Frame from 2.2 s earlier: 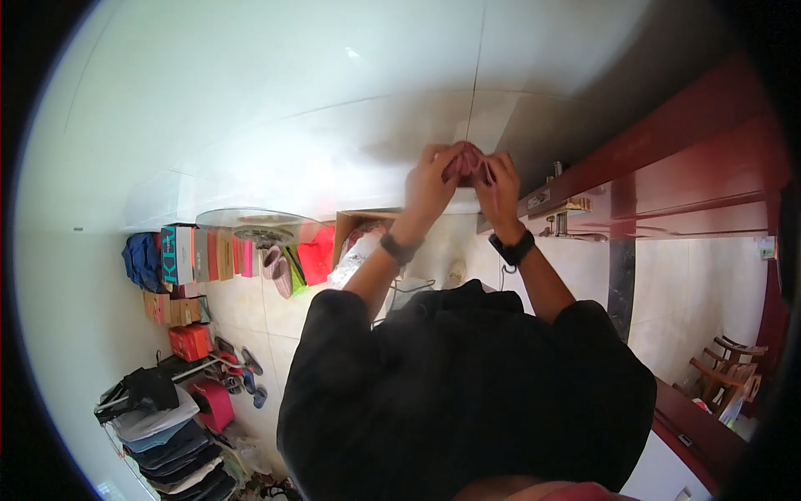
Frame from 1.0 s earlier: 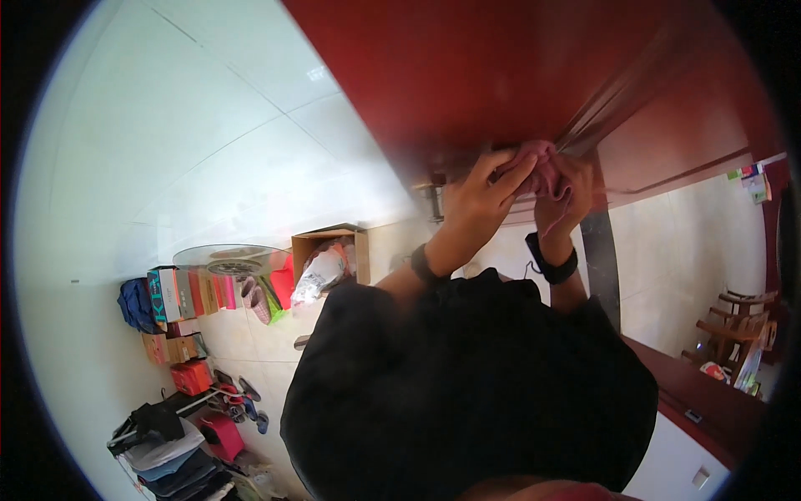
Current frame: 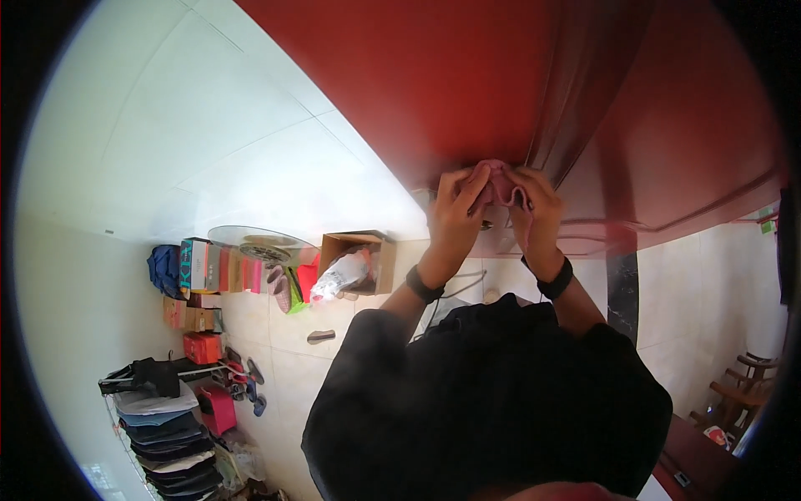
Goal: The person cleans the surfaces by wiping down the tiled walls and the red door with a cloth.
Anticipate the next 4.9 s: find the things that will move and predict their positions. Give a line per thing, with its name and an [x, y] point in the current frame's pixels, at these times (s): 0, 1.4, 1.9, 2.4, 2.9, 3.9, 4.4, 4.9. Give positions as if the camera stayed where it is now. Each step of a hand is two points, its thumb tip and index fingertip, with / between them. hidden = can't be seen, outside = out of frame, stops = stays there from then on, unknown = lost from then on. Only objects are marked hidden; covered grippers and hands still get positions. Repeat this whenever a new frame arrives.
pink cloth: [496, 184] [489, 223] [449, 228] [500, 231] [471, 233] [607, 201] [661, 169] [596, 205]
left hand: [480, 189]/[486, 165] [477, 227]/[480, 207] [441, 237]/[438, 213] [491, 235]/[491, 216] [463, 243]/[463, 218] [586, 206]/[603, 186] [640, 172]/[668, 153] [586, 210]/[602, 189]
right hand: [511, 191]/[509, 167] [502, 227]/[497, 211] [455, 228]/[455, 216] [513, 237]/[509, 220] [487, 238]/[480, 218] [613, 205]/[617, 187] [654, 180]/[667, 159] [607, 212]/[607, 195]

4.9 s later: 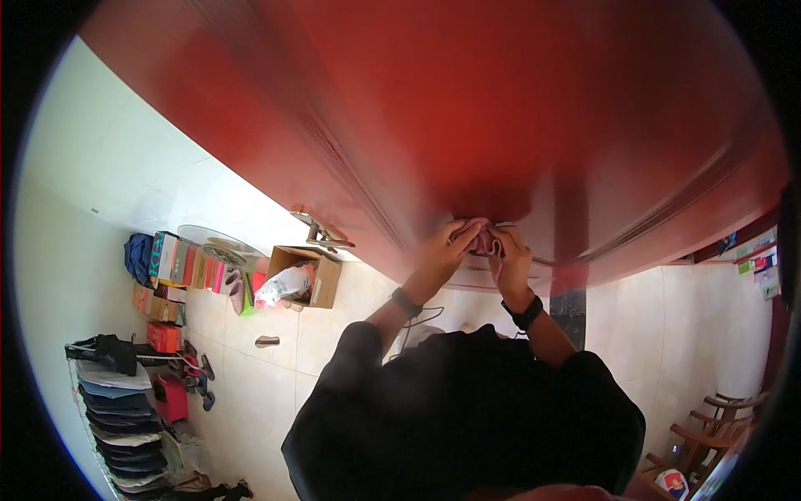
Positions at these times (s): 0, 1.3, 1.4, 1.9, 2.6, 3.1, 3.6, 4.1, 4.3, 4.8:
pink cloth: [481, 237] [436, 217] [454, 207] [388, 242] [370, 246] [375, 345] [316, 481] outside outside [394, 465]
red wooden door: [476, 132] [476, 132] [476, 132] [476, 132] [403, 194] [415, 259] [450, 433] [460, 462] [453, 461] [461, 482]
left hand: [472, 241]/[484, 220] [431, 227]/[426, 202] [447, 218]/[442, 192] [378, 244]/[378, 228] [359, 248]/[360, 230] [350, 340]/[355, 326] [310, 447]/[305, 465] [366, 484]/outside [362, 497]/outside [400, 452]/[411, 462]
right hand: [497, 245]/[493, 226] [459, 229]/[449, 207] [471, 222]/[463, 197] [402, 251]/[400, 233] [368, 250]/[374, 231] [372, 338]/[384, 326] [334, 479]/[365, 491] outside outside [392, 471]/[395, 480]

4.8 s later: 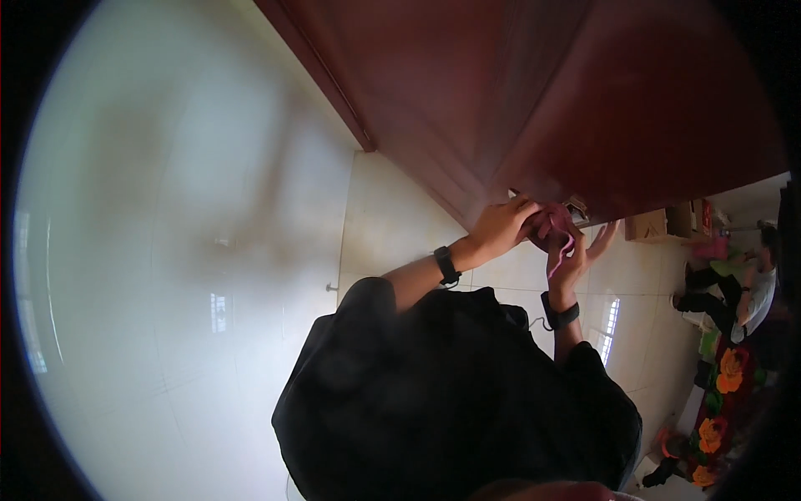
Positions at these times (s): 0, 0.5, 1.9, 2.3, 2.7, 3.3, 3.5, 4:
pink cloth: [552, 227] [548, 222] [563, 134] [526, 117] [601, 133] [568, 100] [604, 104] [524, 108]
red wooden door: [532, 100] [485, 82] [384, 90] [397, 78] [404, 86] [384, 82] [386, 86] [377, 83]
left hand: [534, 223]/[544, 205] [535, 220]/[534, 205] [543, 137]/[553, 111] [508, 120]/[513, 95] [578, 127]/[605, 106] [547, 95]/[568, 71] [582, 99]/[605, 80] [512, 107]/[521, 84]
right hand: [561, 229]/[571, 221] [558, 222]/[564, 206] [555, 140]/[569, 120] [534, 125]/[536, 95] [590, 124]/[603, 115] [559, 107]/[577, 83] [585, 102]/[602, 90] [534, 117]/[535, 97]

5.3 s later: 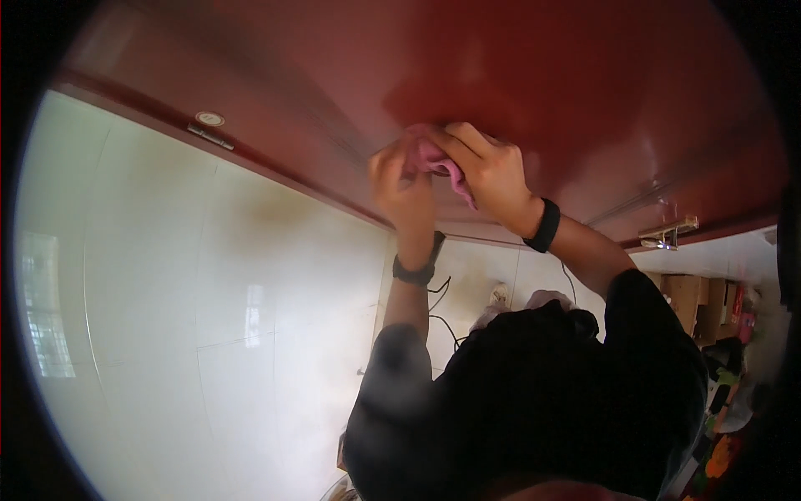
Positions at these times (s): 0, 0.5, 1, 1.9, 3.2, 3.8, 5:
pink cloth: [432, 155] [488, 195] [564, 183] [720, 214] [653, 257] [640, 245] [459, 171]
left hand: [424, 162]/[414, 136] [472, 196]/[474, 175] [539, 178]/[555, 162] [712, 205]/[732, 200] [642, 248]/[652, 234] [627, 239]/[640, 224] [448, 173]/[448, 155]
right hand: [451, 164]/[434, 131] [504, 207]/[491, 178] [576, 204]/[580, 164] [709, 222]/[728, 201] [649, 258]/[652, 241] [641, 247]/[643, 223] [474, 179]/[463, 154]

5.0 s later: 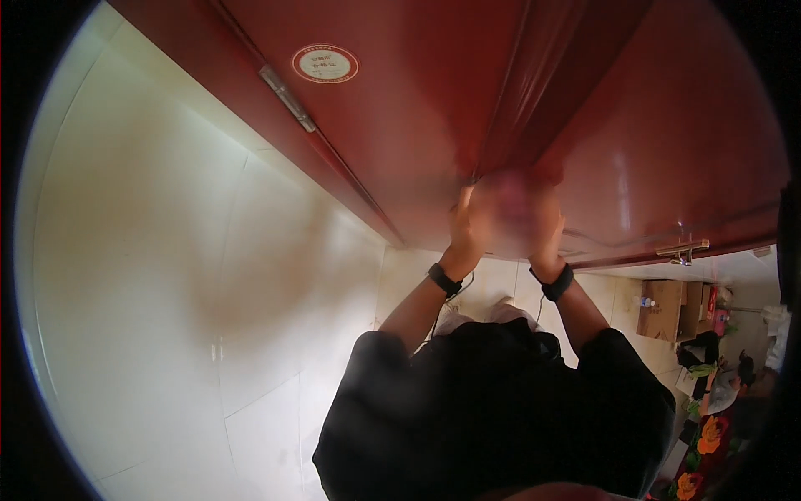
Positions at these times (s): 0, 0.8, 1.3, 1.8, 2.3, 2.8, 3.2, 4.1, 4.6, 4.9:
pink cloth: [511, 200] [566, 210] [596, 175] [602, 214] [484, 200] [425, 153] [431, 180] [490, 190] [395, 30] [321, 59]
left hand: [491, 199]/[500, 181] [552, 202]/[568, 190] [580, 174]/[602, 155] [593, 211]/[606, 201] [472, 203]/[481, 185] [406, 159]/[410, 135] [420, 180]/[422, 159] [476, 183]/[483, 165] [352, 37]/outside [315, 81]/[295, 47]
right hand: [524, 209]/[522, 184] [563, 209]/[577, 193] [597, 186]/[610, 158] [595, 211]/[607, 200] [498, 210]/[490, 186] [443, 160]/[427, 133] [446, 183]/[434, 161] [502, 196]/[497, 167] [417, 40]/outside [347, 59]/[315, 27]

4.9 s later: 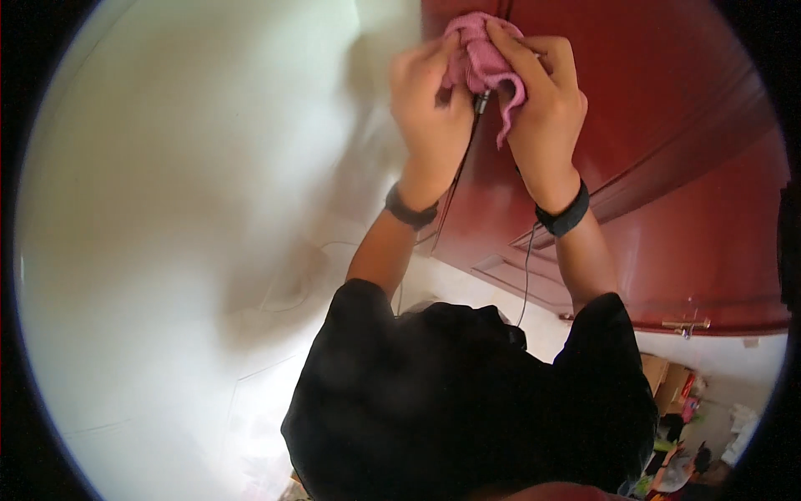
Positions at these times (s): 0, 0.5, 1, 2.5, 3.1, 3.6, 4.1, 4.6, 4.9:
pink cloth: [482, 60] [394, 165] [407, 103] [508, 100] [480, 143] [543, 140] [541, 191] [582, 179] [592, 217]
left hand: [457, 75]/[464, 36] [406, 155]/[407, 151] [417, 99]/[406, 92] [480, 114]/[492, 79] [461, 138]/[475, 117] [526, 136]/[547, 122] [529, 188]/[547, 177] [567, 177]/[589, 163] [580, 209]/[605, 200]
right hand: [506, 73]/[498, 29] [401, 152]/[395, 141] [420, 91]/[407, 77] [528, 119]/[518, 79] [483, 158]/[489, 117] [538, 157]/[558, 134] [538, 201]/[558, 177] [576, 188]/[600, 166] [587, 223]/[603, 202]

